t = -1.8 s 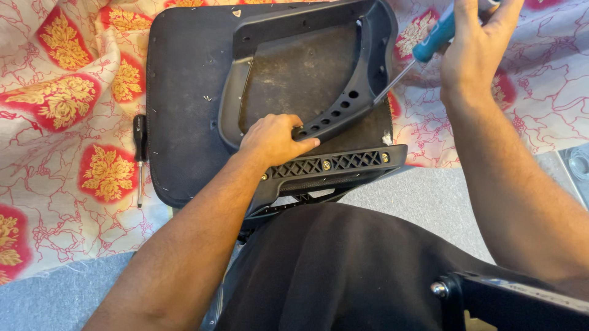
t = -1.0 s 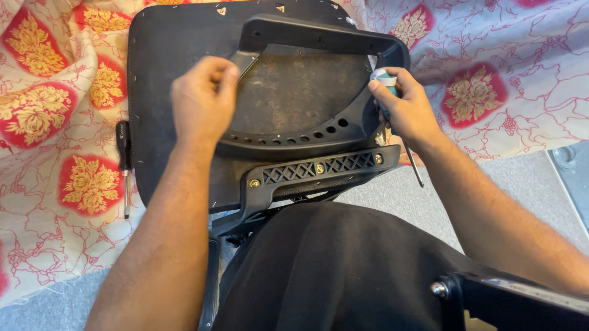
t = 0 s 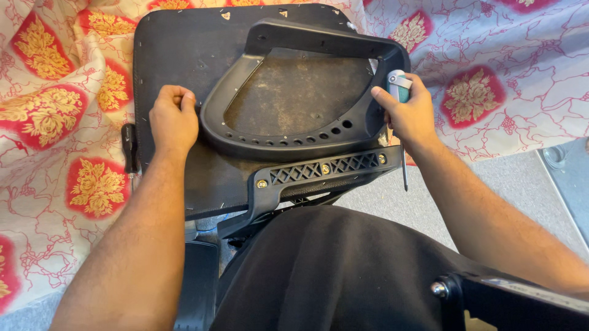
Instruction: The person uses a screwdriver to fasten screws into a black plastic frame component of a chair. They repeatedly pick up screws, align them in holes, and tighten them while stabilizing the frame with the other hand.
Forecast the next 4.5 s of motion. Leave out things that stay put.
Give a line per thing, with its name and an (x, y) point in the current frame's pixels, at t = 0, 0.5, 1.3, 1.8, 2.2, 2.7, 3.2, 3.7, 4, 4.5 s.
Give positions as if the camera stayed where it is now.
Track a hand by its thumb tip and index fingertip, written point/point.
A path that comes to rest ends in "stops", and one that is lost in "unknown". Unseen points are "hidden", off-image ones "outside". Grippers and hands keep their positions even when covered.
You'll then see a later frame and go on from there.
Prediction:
black plastic armrest frame: (356, 127) (366, 121) (343, 128) stops
teal-handled screwdriver: (400, 110) (412, 105) (388, 113) (392, 114) (389, 114) (389, 113) (387, 114) (395, 110) (412, 79) (355, 76)
left hand: (188, 93)/(186, 95) (204, 108)/(205, 108) (178, 79)/(174, 80) (332, 117)/(326, 115) (333, 121)/(325, 122) (330, 119)/(322, 120) (330, 119)/(320, 122) (321, 119)/(316, 123) (316, 125)/(317, 125) (319, 125)/(313, 125)
right hand: (378, 93)/(392, 83) (388, 96)/(411, 79) (364, 117)/(384, 96) (366, 117)/(384, 98) (363, 118)/(382, 97) (362, 117)/(382, 96) (363, 117)/(381, 98) (371, 112)/(388, 94) (421, 41)/(422, 19) (355, 64)/(377, 30)

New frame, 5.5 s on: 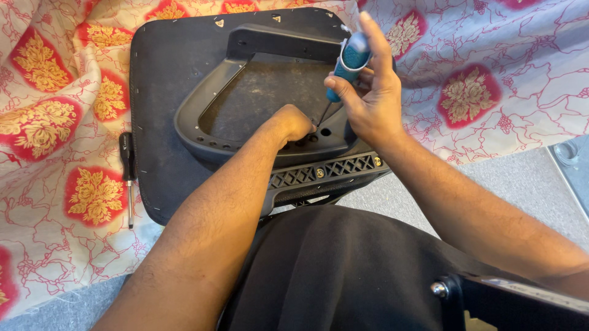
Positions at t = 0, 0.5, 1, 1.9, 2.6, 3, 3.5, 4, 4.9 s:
right hand: (328, 84)/(365, 24) (334, 79)/(340, 23) (329, 71)/(338, 26) (327, 82)/(328, 25) (323, 80)/(333, 24) (327, 73)/(338, 22) (325, 80)/(333, 25) (326, 75)/(339, 29) (328, 72)/(341, 25)

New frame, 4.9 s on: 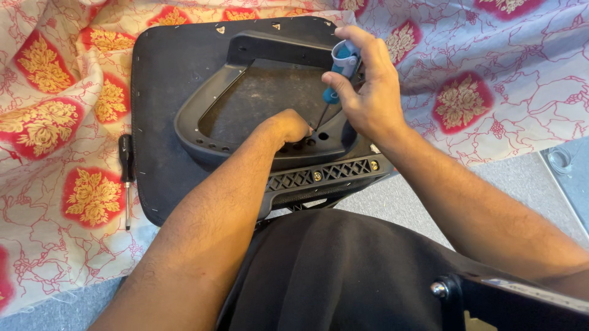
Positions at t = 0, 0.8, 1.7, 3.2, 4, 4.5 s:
teal-handled screwdriver: (333, 90) (331, 90) (329, 88) (331, 89) (323, 97) (324, 94)
right hand: (328, 75)/(342, 28) (326, 77)/(341, 32) (332, 71)/(339, 36) (328, 72)/(331, 36) (318, 94)/(318, 60) (310, 74)/(326, 29)

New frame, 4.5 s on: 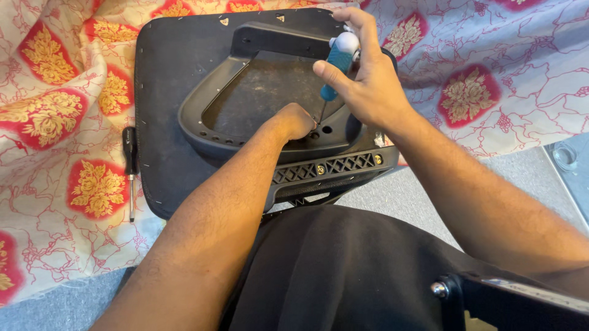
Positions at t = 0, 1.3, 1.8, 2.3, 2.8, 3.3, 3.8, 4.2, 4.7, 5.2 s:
black plastic armrest frame: (337, 131) (337, 132) (336, 132) (336, 132) (336, 151) (289, 141) (275, 135) (279, 138) stops
teal-handled screwdriver: (330, 88) (328, 87) (411, 63) (415, 123) (413, 142) (377, 148) (363, 144) (367, 136) (372, 136) (385, 161)
left hand: (313, 125)/(310, 128) (312, 125)/(312, 127) (320, 123)/(313, 124) (321, 119)/(317, 123) (327, 136)/(323, 136) (293, 127)/(281, 120) (255, 80)/(249, 80) (185, 109)/(187, 101) (194, 106)/(197, 102) (285, 81)/(283, 79)
right hand: (317, 68)/(335, 21) (321, 81)/(328, 44) (450, 23)/(482, 5) (410, 76)/(420, 66) (388, 103)/(394, 93) (357, 163)/(357, 133) (343, 153)/(352, 129) (339, 144)/(353, 127) (344, 141)/(356, 126) (369, 116)/(364, 119)

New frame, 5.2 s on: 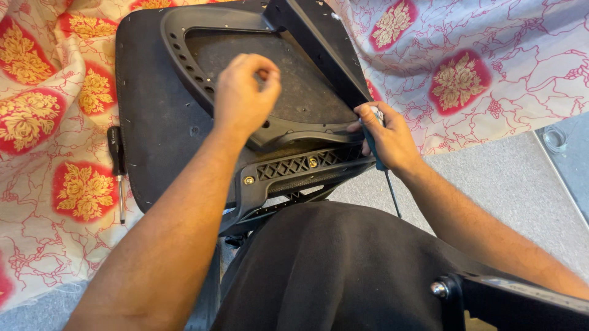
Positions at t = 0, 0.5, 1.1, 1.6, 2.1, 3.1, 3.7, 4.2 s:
black plastic armrest frame: (272, 131) (250, 124) (248, 122) (245, 122) (245, 120) (243, 122) (243, 122) (233, 117)
teal-handled screwdriver: (378, 154) (383, 159) (382, 160) (382, 162) (393, 133) (362, 89) (353, 97) (355, 98)
left hand: (272, 76)/(270, 74) (323, 126)/(325, 122) (323, 127)/(325, 123) (322, 126)/(323, 122) (318, 124)/(321, 120) (320, 123)/(321, 123) (316, 124)/(316, 124) (315, 125)/(314, 128)
right hand: (361, 108)/(356, 111) (364, 111)/(360, 117) (364, 113)/(360, 117) (364, 113)/(359, 118) (398, 100)/(385, 77) (367, 85)/(394, 48) (358, 100)/(373, 54) (362, 99)/(372, 53)

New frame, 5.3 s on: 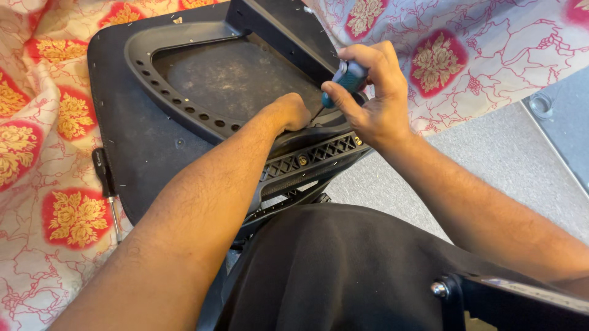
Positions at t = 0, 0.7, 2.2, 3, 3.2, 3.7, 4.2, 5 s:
teal-handled screwdriver: (333, 94) (342, 85) (340, 78) (335, 80) (338, 80) (328, 79) (334, 84) (337, 78)
right hand: (333, 88)/(346, 51) (342, 65)/(362, 31) (337, 60)/(352, 29) (339, 75)/(336, 29) (338, 59)/(351, 18) (332, 73)/(331, 26) (341, 78)/(345, 37) (344, 63)/(345, 26)

